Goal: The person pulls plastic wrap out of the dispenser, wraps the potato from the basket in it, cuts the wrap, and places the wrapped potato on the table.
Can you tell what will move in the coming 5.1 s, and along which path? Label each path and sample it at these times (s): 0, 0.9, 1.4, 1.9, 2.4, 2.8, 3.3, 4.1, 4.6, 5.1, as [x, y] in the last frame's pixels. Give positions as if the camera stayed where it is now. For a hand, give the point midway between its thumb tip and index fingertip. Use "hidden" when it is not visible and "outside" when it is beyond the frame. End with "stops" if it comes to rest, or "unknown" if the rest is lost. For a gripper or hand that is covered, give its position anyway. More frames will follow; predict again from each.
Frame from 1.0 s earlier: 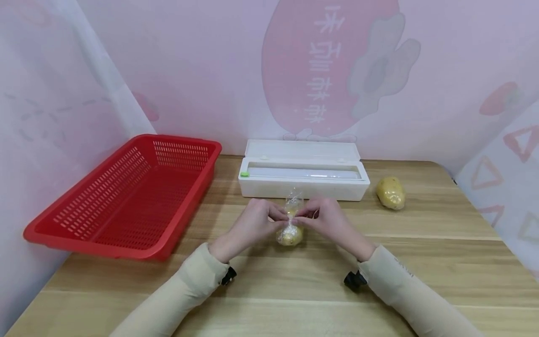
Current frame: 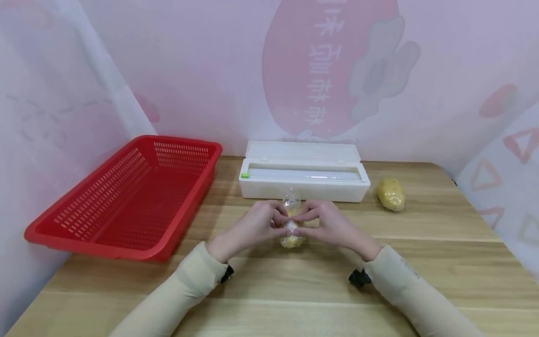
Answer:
plastic-wrapped yellow potato: [291, 232] [292, 232] [292, 232] [292, 232] [291, 230] [289, 228] [282, 225] [280, 226] [280, 224] [278, 221]
left hand: [281, 229] [278, 227] [278, 225] [280, 228] [279, 230] [280, 228] [270, 216] [267, 217] [260, 226] [258, 228]
right hand: [282, 225] [285, 224] [288, 221] [286, 220] [287, 220] [288, 221] [279, 219] [271, 210] [281, 222] [275, 245]

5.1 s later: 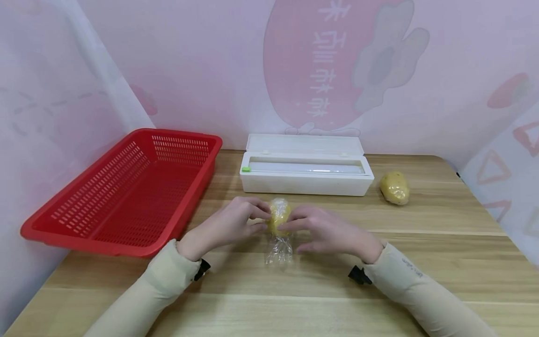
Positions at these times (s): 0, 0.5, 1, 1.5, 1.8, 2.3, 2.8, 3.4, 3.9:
plastic-wrapped yellow potato: [280, 217] [279, 218] [278, 219] [280, 221] [283, 224] [282, 225] stops
left hand: [260, 224] [261, 226] [263, 232] [274, 231] [274, 225] [270, 220] [270, 212] stops
right hand: [277, 241] [276, 242] [278, 218] [277, 213] [276, 214] [267, 225] [268, 219] [272, 214] [269, 214]

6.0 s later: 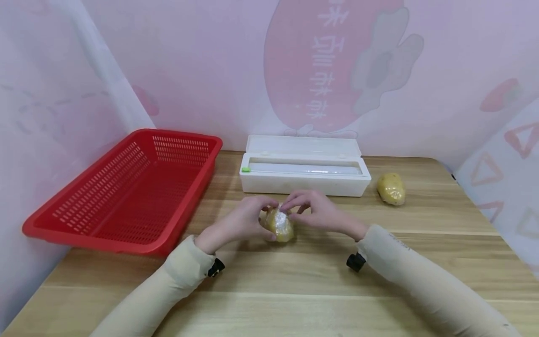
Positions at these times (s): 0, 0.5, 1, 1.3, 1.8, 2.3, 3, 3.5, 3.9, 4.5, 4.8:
plastic-wrapped yellow potato: [280, 226] [281, 225] [280, 224] [278, 216] [285, 211] [291, 211] [297, 218] [301, 226] stops
left hand: [268, 221] [264, 223] [262, 222] [266, 214] [276, 208] [279, 202] [283, 211] [290, 221] [290, 225] stops
right hand: [275, 214] [278, 223] [275, 221] [273, 211] [277, 211] [284, 208] [289, 214] [293, 213] [292, 224] stops

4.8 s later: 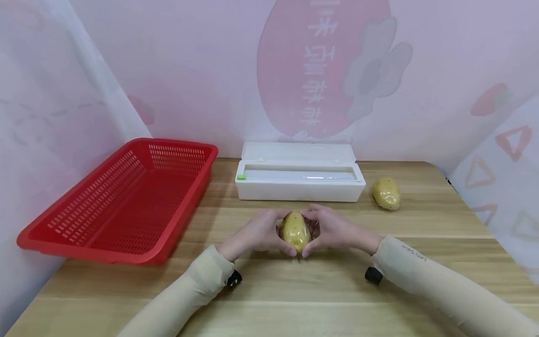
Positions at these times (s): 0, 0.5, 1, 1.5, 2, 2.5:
left hand: [288, 233] [286, 234] [288, 235] [287, 232] [285, 231] [283, 213]
right hand: [288, 233] [287, 236] [288, 237] [287, 236] [290, 233] [295, 211]

